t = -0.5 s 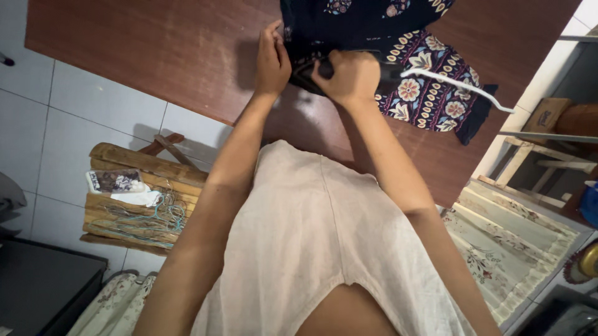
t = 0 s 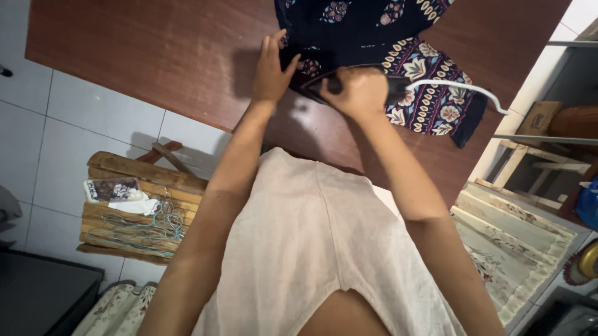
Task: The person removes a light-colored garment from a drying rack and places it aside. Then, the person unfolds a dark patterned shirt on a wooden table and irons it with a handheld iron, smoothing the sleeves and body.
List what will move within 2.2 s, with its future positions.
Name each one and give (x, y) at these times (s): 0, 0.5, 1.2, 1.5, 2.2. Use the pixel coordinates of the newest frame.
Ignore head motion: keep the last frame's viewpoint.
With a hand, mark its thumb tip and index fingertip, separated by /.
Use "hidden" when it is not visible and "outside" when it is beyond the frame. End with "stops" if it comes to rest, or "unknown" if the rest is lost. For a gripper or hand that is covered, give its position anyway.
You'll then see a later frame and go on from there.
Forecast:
black handheld iron with white cord: (357, 89) (401, 74) (423, 113) (444, 106) (444, 91)
right hand: (327, 75)/(345, 78) (378, 59)/(392, 60) (408, 85)/(424, 93) (437, 70)/(452, 84) (438, 53)/(455, 66)

